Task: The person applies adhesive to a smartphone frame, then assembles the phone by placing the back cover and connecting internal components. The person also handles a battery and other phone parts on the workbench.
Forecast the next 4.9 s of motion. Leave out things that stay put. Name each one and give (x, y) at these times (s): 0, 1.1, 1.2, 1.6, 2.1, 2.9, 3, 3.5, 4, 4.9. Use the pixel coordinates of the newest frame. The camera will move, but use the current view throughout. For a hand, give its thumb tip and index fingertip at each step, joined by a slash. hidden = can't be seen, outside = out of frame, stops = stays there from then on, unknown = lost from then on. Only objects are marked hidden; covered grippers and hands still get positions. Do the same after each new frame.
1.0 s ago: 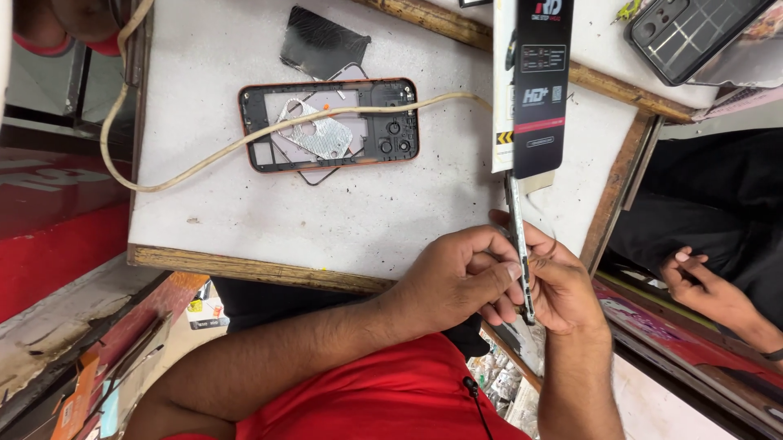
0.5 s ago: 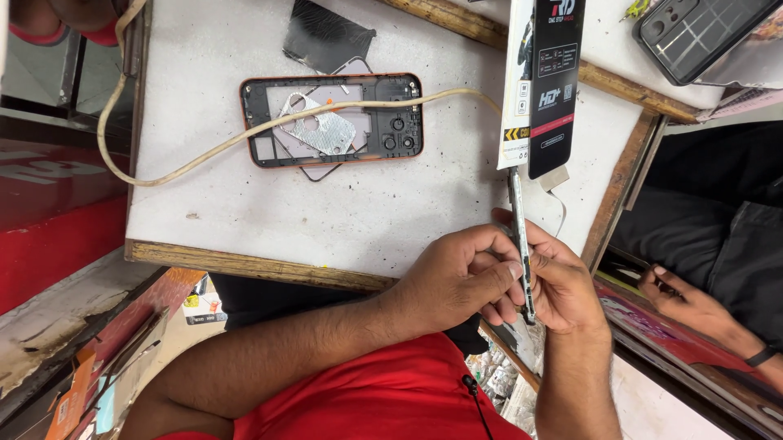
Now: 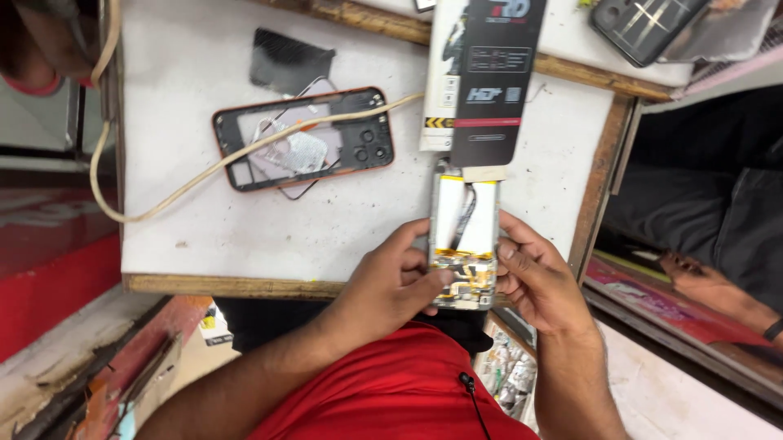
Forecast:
opened smartphone with exposed battery: (465, 241) (450, 237) (451, 237) (451, 238) (455, 242) stops
left hand: (448, 274)/(441, 229) (431, 264)/(436, 224) (431, 265)/(435, 223) (431, 267)/(432, 223) (435, 270)/(433, 218) (432, 273)/(430, 219) stops
right hand: (505, 248)/(483, 216) (485, 257)/(475, 216) (488, 257)/(475, 216) stops

